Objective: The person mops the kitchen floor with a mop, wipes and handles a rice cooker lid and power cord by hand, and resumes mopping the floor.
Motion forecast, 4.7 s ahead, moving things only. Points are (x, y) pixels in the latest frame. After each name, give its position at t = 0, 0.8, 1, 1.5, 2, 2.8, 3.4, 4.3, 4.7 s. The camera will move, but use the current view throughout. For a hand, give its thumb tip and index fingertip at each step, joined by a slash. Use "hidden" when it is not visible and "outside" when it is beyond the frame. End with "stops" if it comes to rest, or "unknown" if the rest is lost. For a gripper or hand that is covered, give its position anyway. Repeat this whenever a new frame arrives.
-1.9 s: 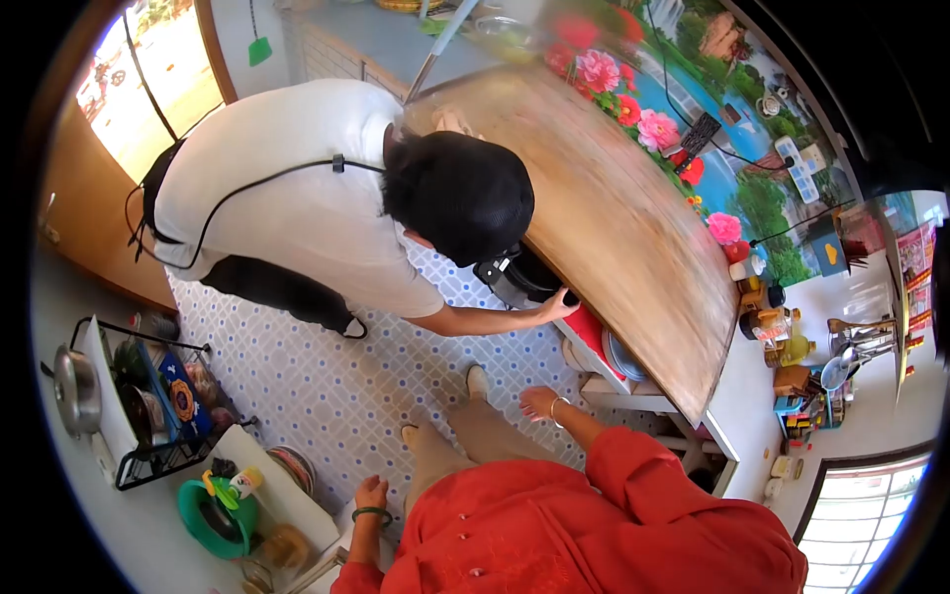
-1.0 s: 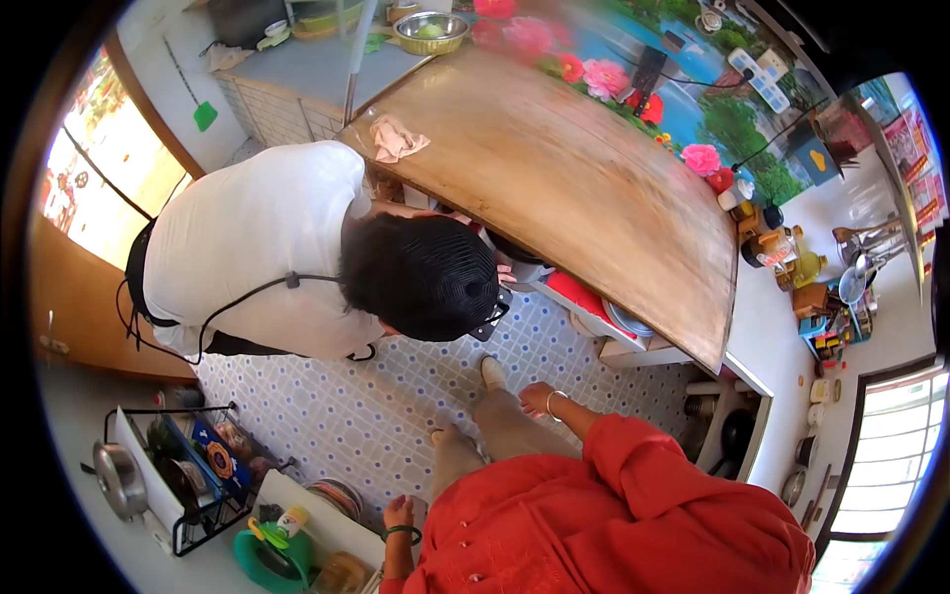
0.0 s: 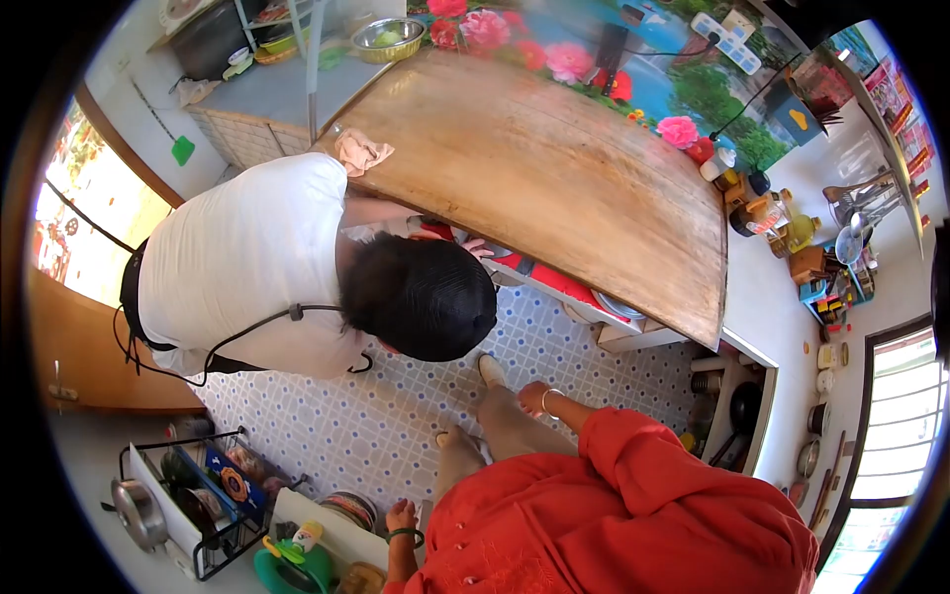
mop with gray-blue handle and round head: (313, 101) (313, 101) (313, 101) (313, 101) (313, 101) (273, 107) (174, 148) (164, 153) (186, 160)
left hand: (410, 502)/(407, 499) (408, 498)/(404, 495) (408, 500)/(404, 497) (399, 507)/(402, 509) (375, 493)/(379, 496) (301, 419)/(306, 420) (170, 351)/(175, 354) (129, 139)/(132, 137) (136, 158)/(147, 146)
right hand: (533, 412)/(530, 408) (522, 409)/(526, 414) (525, 409)/(528, 408) (481, 389)/(485, 393) (362, 275)/(364, 279) (286, 58)/(291, 60) (175, 134)/(177, 134) (151, 182)/(152, 180) (174, 175)/(183, 167)

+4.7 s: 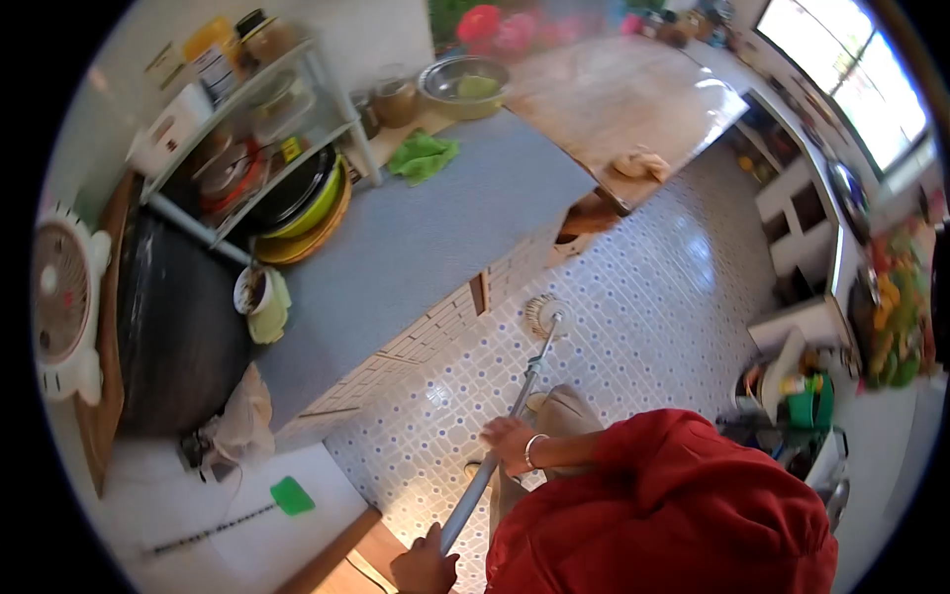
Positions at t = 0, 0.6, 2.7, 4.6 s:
mop with gray-blue handle and round head: (515, 411) (584, 355) (486, 447) (575, 443)
left hand: (458, 558)/(437, 527) (428, 543)/(413, 510) (358, 568)/(344, 549) (404, 558)/(397, 534)
right hand: (502, 460)/(489, 440) (490, 412)/(489, 415) (416, 457)/(408, 461) (442, 456)/(440, 455)

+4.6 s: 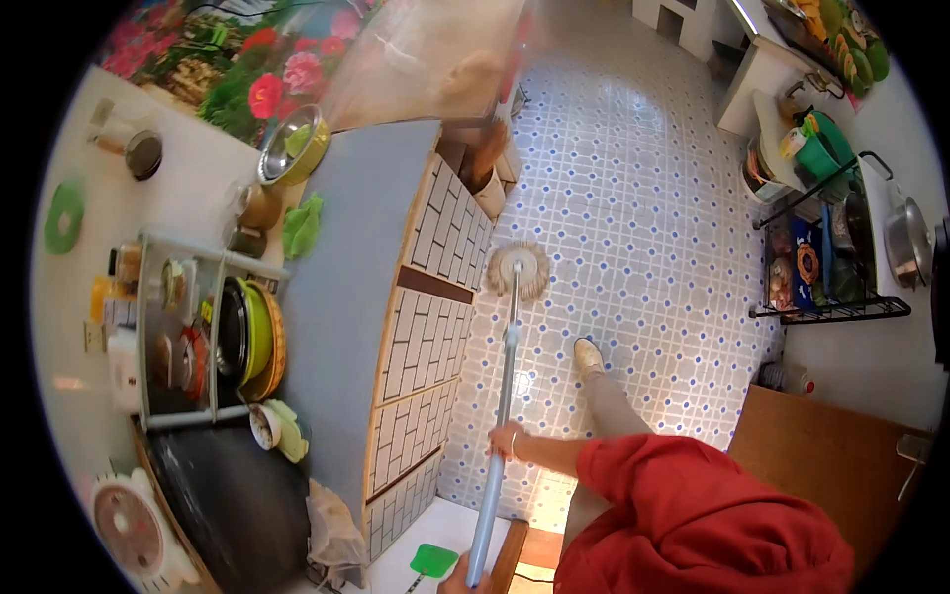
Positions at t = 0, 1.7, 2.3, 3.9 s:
mop with gray-blue handle and round head: (505, 394) (513, 449) (554, 215) (542, 318)
left hand: (485, 572)/(467, 554) outside (546, 344)/(530, 325) (519, 516)/(504, 488)
right hand: (499, 450)/(497, 450) (499, 493)/(503, 492) (554, 246)/(552, 250) (523, 371)/(530, 367)

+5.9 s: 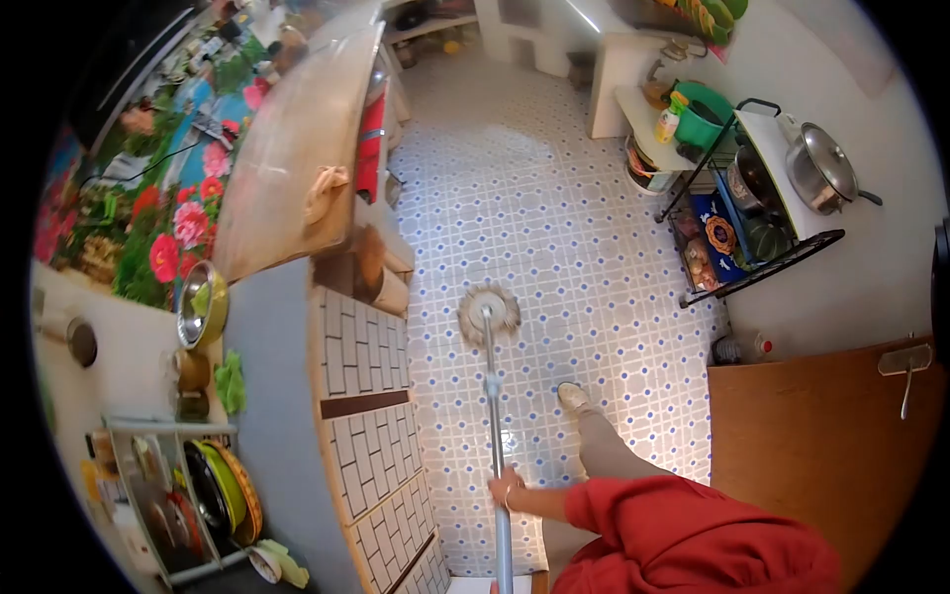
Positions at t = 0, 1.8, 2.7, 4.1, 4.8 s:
mop with gray-blue handle and round head: hidden hidden (393, 377) hidden (396, 424)

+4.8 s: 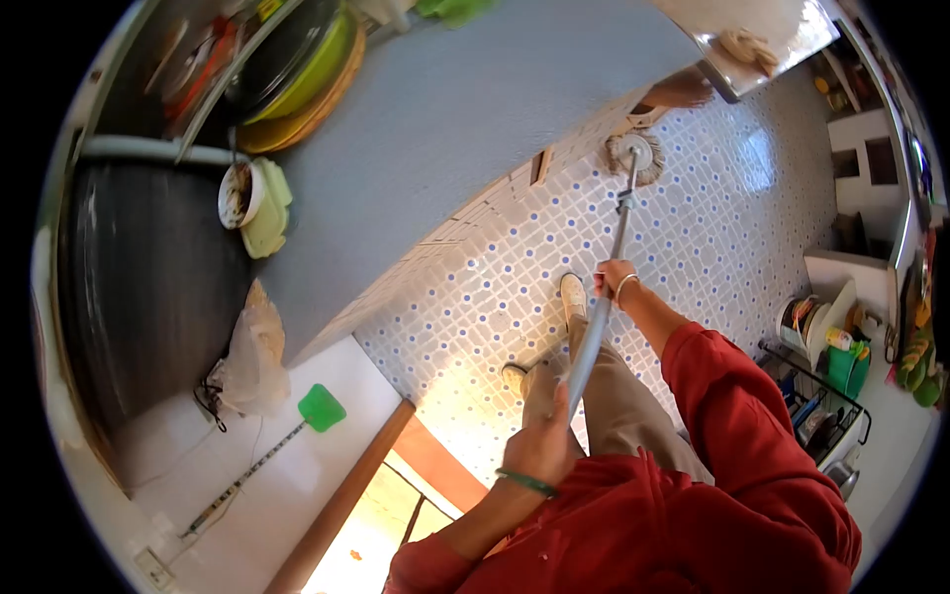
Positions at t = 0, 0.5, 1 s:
mop with gray-blue handle and round head: (616, 252) (502, 387) (463, 415)
left hand: (561, 439)/(556, 386) (442, 572)/(428, 540) (394, 587)/(380, 564)
right hand: (597, 268)/(596, 271) (490, 407)/(492, 411) (436, 431)/(439, 432)

